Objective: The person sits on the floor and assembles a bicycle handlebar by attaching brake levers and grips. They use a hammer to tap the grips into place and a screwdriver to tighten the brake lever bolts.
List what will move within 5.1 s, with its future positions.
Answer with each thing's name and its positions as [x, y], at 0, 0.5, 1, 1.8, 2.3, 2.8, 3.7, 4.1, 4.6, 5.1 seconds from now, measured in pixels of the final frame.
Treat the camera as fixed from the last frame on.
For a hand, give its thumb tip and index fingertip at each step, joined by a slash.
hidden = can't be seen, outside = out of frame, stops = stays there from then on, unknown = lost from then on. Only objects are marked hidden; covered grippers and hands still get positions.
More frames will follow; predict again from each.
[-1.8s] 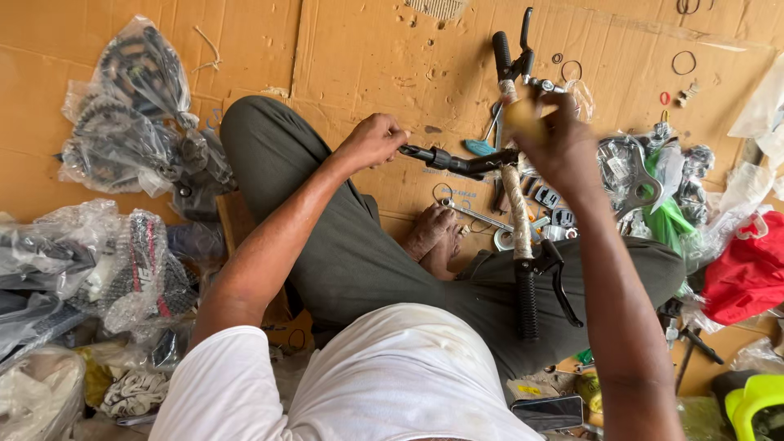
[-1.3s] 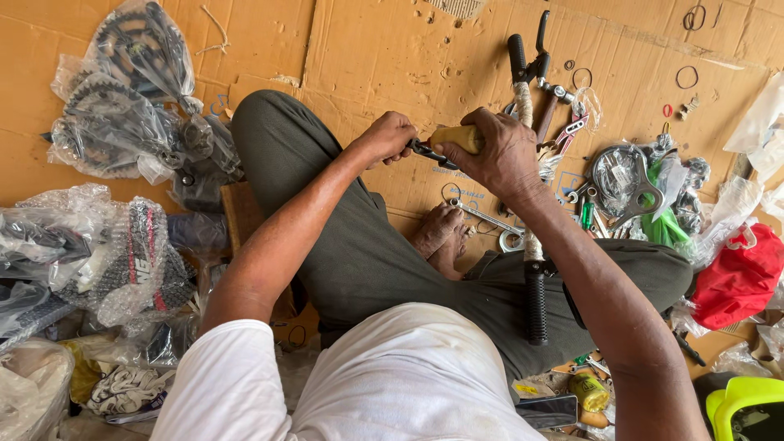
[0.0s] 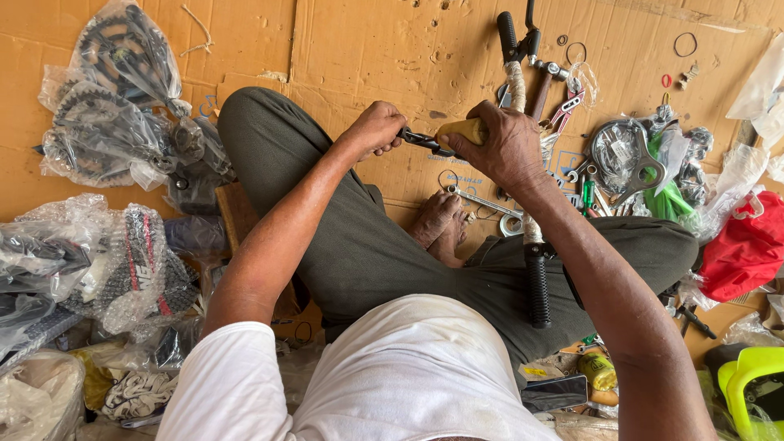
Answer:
bicycle handlebar with black stem, grips and brake levers: [524, 157] [524, 157] [524, 161] [508, 157] [489, 156] [499, 151] [493, 153] [497, 151] [493, 150] [500, 150]
yellow oil bottle with red nozzle: [461, 132] [466, 133] [468, 132] [617, 99] [589, 112] stops
left hand: [402, 118]/[401, 132] [402, 120]/[401, 133] [402, 121]/[400, 134] [400, 143]/[399, 135] [392, 139]/[391, 138] [394, 127]/[393, 139] [394, 149]/[393, 148] [395, 153]/[395, 147] [393, 152]/[394, 146] [392, 148]/[392, 141]
right hand: [442, 142]/[474, 127] [446, 141]/[476, 129] [452, 140]/[481, 127] [614, 100]/[630, 84] [507, 154]/[512, 152] [492, 154]/[485, 161] [476, 168]/[485, 152] [489, 159]/[491, 154] [488, 163]/[491, 157] [490, 164]/[491, 160]

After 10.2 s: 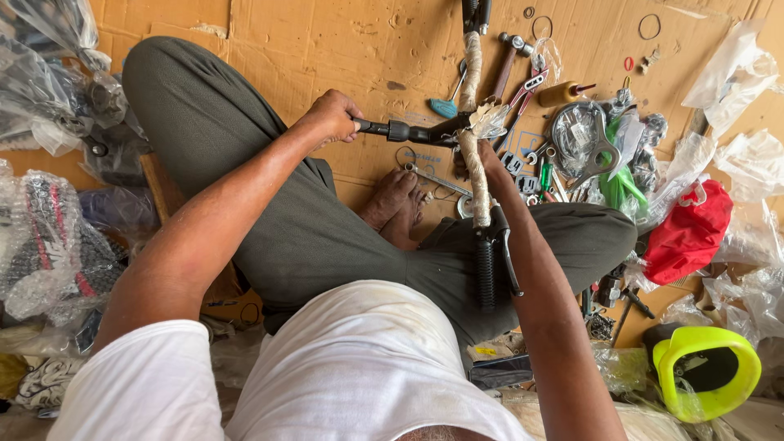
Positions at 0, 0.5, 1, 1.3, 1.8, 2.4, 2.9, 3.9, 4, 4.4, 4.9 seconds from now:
bicycle handlebar with black stem, grips and brake levers: [467, 130] [468, 129] [470, 125] [465, 123] [467, 127] [467, 128] [463, 130] [459, 129] [463, 128] [462, 129] [471, 151]

